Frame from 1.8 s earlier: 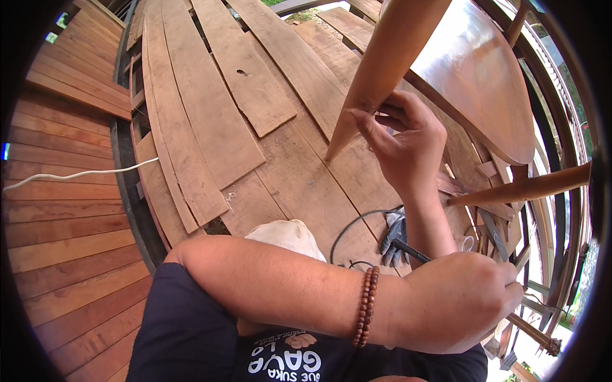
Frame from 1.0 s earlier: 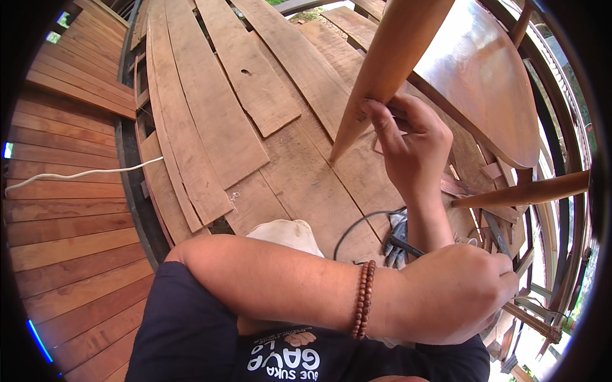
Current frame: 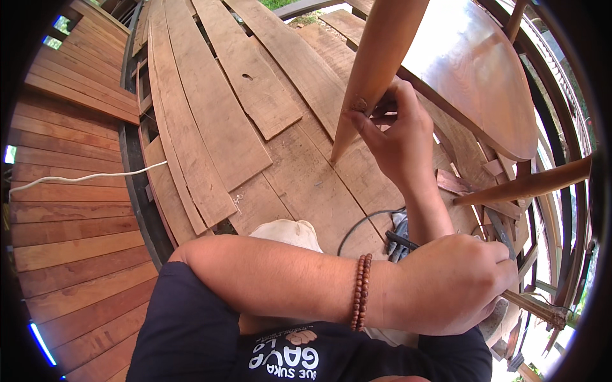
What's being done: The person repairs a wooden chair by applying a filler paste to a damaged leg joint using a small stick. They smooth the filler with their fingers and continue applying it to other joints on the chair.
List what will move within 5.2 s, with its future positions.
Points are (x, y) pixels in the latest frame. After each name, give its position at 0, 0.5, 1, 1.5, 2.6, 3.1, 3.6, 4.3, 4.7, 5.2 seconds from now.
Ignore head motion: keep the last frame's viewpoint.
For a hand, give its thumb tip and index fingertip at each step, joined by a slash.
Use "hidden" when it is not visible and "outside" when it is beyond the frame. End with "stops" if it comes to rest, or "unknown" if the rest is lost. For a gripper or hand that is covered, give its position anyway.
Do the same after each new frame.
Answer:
wooden stick with black handle: (516, 299) (517, 305) (524, 296) (522, 303) (519, 294) (512, 294) (511, 292) (508, 283) (503, 283) (501, 279)
left hand: (485, 301)/(496, 281) (483, 305)/(496, 285) (488, 300)/(496, 281) (484, 303)/(494, 284) (483, 293)/(497, 273) (480, 292)/(496, 272) (481, 291)/(497, 270) (477, 280)/(493, 263) stops
right hand: (353, 111)/(377, 96) (355, 111)/(379, 100) (380, 117)/(386, 117) (345, 113)/(375, 124) (362, 117)/(375, 124) (355, 104)/(368, 112) (365, 99)/(368, 108) (341, 110)/(373, 108) (354, 101)/(376, 107) (344, 109)/(380, 113)

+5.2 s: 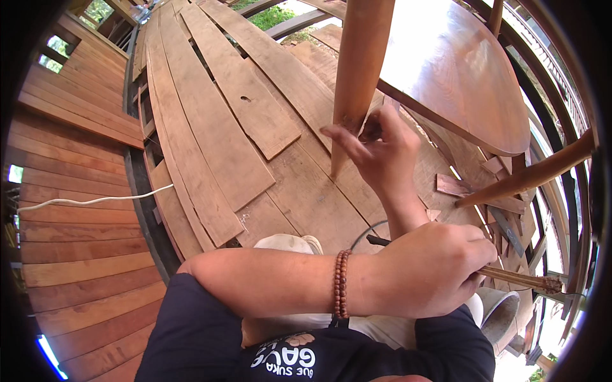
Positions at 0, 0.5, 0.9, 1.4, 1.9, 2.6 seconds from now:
wooden stick with black handle: (497, 273) (487, 269) (462, 186) (506, 198) (508, 194) (505, 274)
left hand: (471, 275)/(487, 256) (464, 270)/(483, 251) (459, 190)/(467, 190) (498, 210)/(499, 205) (498, 207)/(500, 200) (489, 285)/(494, 264)
right hand: (333, 126)/(367, 126) (352, 134)/(361, 122) (377, 150)/(376, 149) (542, 225)/(549, 217) (537, 221)/(537, 215) (374, 163)/(379, 156)

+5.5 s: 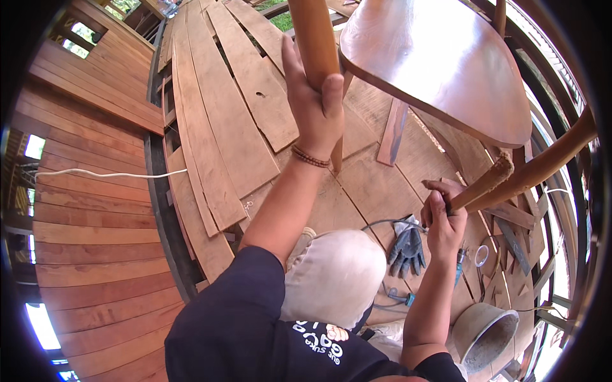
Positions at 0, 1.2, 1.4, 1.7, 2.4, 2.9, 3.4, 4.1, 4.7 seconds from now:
wooden stick with black handle: (472, 193) (461, 171) (470, 175) (467, 178) (466, 174) (440, 152) (438, 153) (548, 257) (548, 258)
left hand: (341, 79)/(293, 40) (341, 111)/(312, 77) (356, 94)/(304, 47) (338, 80)/(308, 45) (307, 84)/(291, 50) (256, 8)/outside outside (467, 171)/(454, 154) (503, 166)/(492, 154)
right hand: (435, 192)/(426, 184) (423, 178)/(422, 164) (427, 181)/(429, 168) (427, 184)/(430, 169) (430, 181)/(435, 165) (425, 179)/(431, 165) (431, 181)/(434, 167) (544, 226)/(546, 215) (548, 234)/(549, 226)

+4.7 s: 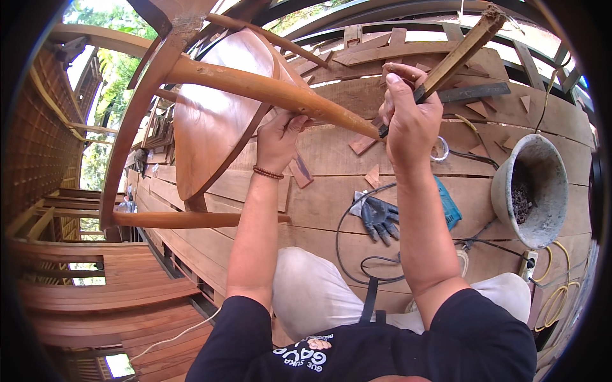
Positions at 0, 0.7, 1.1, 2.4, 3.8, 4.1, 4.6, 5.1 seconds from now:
wooden stick with black handle: (436, 78) (422, 76) (399, 65) (394, 69) (372, 167) (377, 165) (382, 169) (418, 164)
left hand: (304, 112)/(306, 110) (316, 138)/(316, 141) (324, 133)/(319, 139) (324, 129)/(320, 136) (313, 157)/(307, 169) (301, 145)/(292, 160) (116, 125)/(133, 130) (201, 41)/(207, 65)
right hand: (392, 74)/(390, 67) (377, 82)/(377, 73) (365, 88)/(367, 82) (363, 99)/(365, 94) (377, 180)/(384, 176) (381, 180)/(386, 175) (398, 163)/(394, 165) (403, 169)/(400, 169)

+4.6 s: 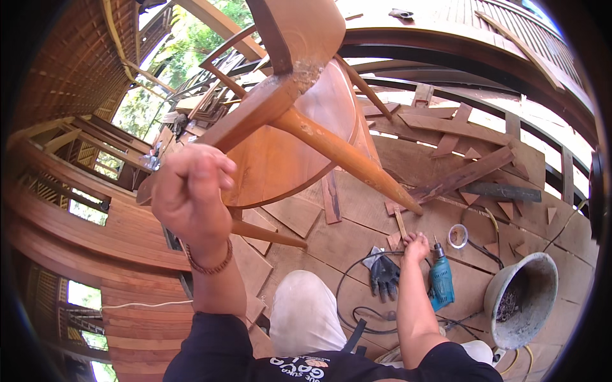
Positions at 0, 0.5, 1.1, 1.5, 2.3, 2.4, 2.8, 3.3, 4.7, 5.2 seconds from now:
wooden stick with black handle: (403, 229) (436, 235) (403, 239) stops
white and green glue bottle with red nozzle: hidden hidden hidden hidden hidden hidden (580, 194) (487, 222) (476, 223) (476, 223)
left hand: (205, 149)/(218, 156) (298, 74)/(294, 96) (232, 96)/(231, 111) (227, 112)/(228, 120) (251, 98)/(249, 118) (250, 107)/(249, 126) (259, 93)/(251, 113) (257, 73)/(248, 99) (255, 86)/(248, 109) (260, 80)/(247, 105)
right hand: (419, 231)/(415, 231) (421, 236)/(418, 235) (474, 218)/(473, 217) (500, 209)/(500, 210) unknown

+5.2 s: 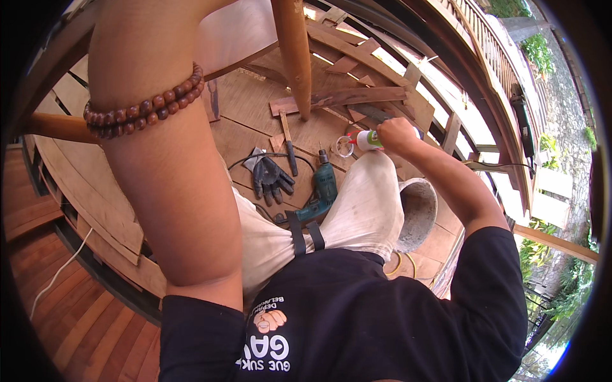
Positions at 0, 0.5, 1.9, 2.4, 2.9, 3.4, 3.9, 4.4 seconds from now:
white and green glue bottle with red nozzle: (373, 140) (377, 141) (374, 142) (383, 149) (424, 149) (529, 112) (520, 97) (524, 98)
right hand: (389, 147)/(389, 140) (378, 148)/(379, 142) (378, 146)/(378, 141) (392, 164)/(387, 145) (407, 169)/(417, 149) (514, 103)/(523, 105) (504, 93)/(513, 97) (498, 95)/(517, 103)

